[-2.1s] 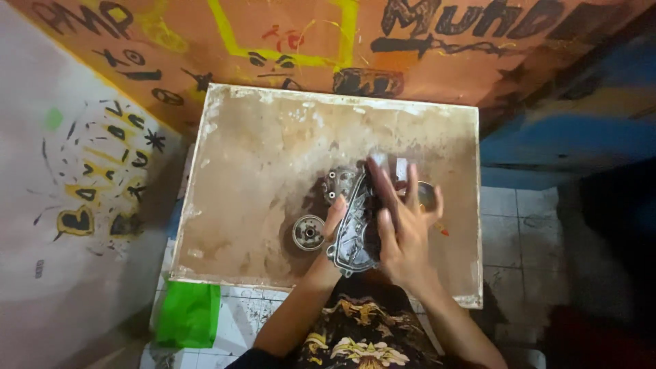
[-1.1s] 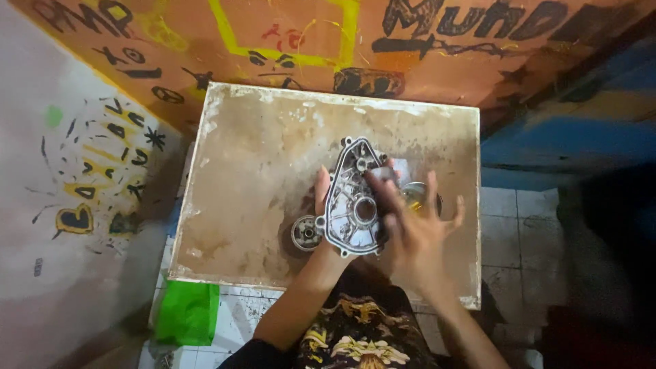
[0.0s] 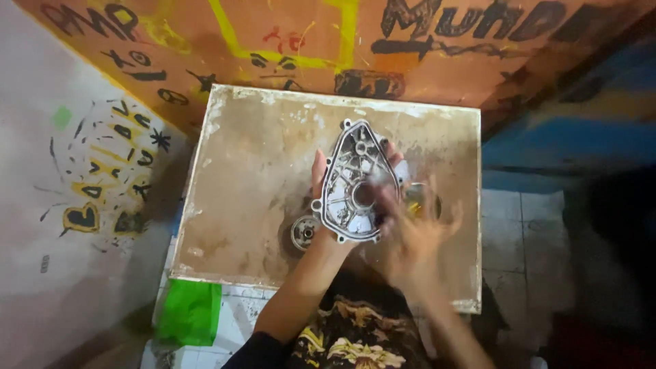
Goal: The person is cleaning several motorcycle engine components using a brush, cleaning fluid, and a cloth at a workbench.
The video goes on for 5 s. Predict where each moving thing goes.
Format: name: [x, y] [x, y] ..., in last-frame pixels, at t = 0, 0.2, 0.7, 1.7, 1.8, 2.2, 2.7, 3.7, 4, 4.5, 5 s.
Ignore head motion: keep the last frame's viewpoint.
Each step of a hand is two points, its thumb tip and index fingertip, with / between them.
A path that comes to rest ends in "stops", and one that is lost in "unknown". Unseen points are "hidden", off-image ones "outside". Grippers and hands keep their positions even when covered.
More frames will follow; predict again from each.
silver metal engine cover: [355, 184] [353, 187] [352, 190] [357, 194] [363, 193] [359, 198] [358, 206] [374, 194] [375, 193] [368, 192] [368, 189]
brown-handled scrub brush: [390, 205] [388, 204] [346, 239] [385, 192] [346, 232] [374, 191] [372, 221] [346, 238] [353, 233] [356, 237] [367, 240]
left hand: [314, 152]/[380, 150] [314, 154]/[379, 150] [312, 156]/[371, 146] [328, 159]/[383, 151] [328, 158]/[379, 150] [334, 166]/[386, 163] [334, 168]/[385, 171] [339, 155]/[393, 157] [345, 153]/[401, 157] [334, 156]/[393, 153] [333, 151]/[386, 149]
right hand: [383, 226]/[376, 204] [379, 226]/[372, 206] [367, 239]/[362, 216] [376, 226]/[371, 198] [368, 232]/[360, 206] [363, 225]/[360, 203] [364, 231]/[357, 208] [372, 236]/[362, 216] [373, 232]/[367, 210] [372, 241]/[365, 218] [377, 249]/[368, 226]

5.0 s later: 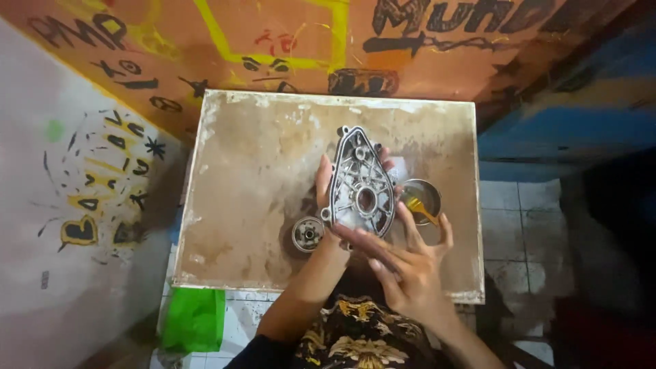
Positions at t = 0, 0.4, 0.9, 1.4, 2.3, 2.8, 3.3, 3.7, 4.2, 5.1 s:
silver metal engine cover: [360, 189] [346, 178] [354, 179] [356, 200] [357, 215] [346, 223] [354, 218] [348, 215] [344, 216] [346, 211]
brown-handled scrub brush: [361, 241] [391, 206] [390, 207] [392, 200] [375, 213] [354, 233] [341, 240] [335, 241] [344, 222] [340, 233]
left hand: [323, 152]/[376, 147] [300, 148]/[355, 129] [314, 154]/[367, 134] [322, 204]/[328, 137] [318, 195]/[367, 159] [326, 192]/[370, 203] [327, 188]/[377, 196] [322, 191]/[363, 199] [322, 189]/[368, 191] [317, 184]/[361, 184]
right hand: [371, 250]/[362, 227] [391, 228]/[382, 212] [392, 225]/[383, 204] [392, 225]/[384, 207] [374, 239]/[368, 213] [351, 238]/[343, 218] [351, 245]/[344, 225] [349, 245]/[339, 226] [345, 238]/[339, 219] [349, 240]/[346, 219]

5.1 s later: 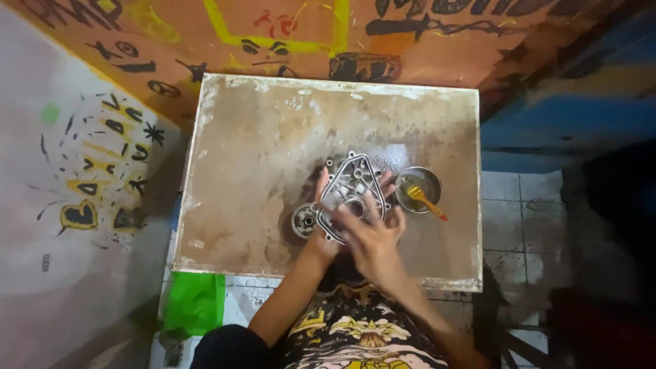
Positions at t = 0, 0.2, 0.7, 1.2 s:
brown-handled scrub brush: [343, 217] [391, 181] [350, 203] [369, 188]
left hand: [321, 168]/[366, 168] [320, 169]/[361, 162] [332, 173]/[374, 162] [335, 174]/[374, 159]
right hand: [352, 224]/[350, 203] [380, 206]/[377, 185] [355, 217]/[355, 190] [357, 202]/[368, 175]

